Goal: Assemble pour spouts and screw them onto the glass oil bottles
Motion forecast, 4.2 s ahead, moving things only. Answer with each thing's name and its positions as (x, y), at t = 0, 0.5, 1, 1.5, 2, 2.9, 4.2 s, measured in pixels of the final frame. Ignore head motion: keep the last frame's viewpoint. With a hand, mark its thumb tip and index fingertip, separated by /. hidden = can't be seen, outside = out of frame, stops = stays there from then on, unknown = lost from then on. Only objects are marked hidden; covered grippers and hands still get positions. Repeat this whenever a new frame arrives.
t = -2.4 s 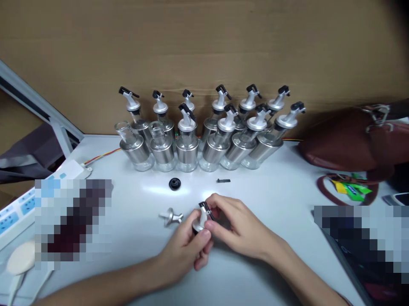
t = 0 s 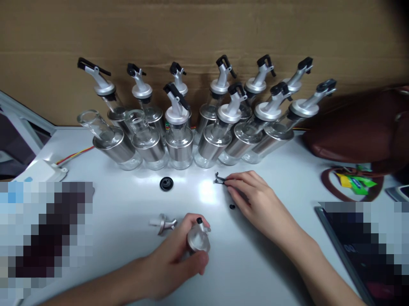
silver pour spout: (199, 237) (196, 231) (199, 228) (199, 229) (203, 243) (212, 242) (207, 240)
left hand: (207, 254)/(206, 236) (201, 240)/(198, 236) (200, 233)/(201, 237) (201, 234)/(201, 238) (197, 236)/(202, 246) (218, 261)/(210, 244) (213, 242)/(210, 244)
right hand: (230, 187)/(222, 186) (227, 191)/(218, 188) (227, 190)/(220, 185) (226, 195)/(219, 193) (211, 226)/(219, 242) (215, 216)/(230, 241) (215, 229)/(223, 244)

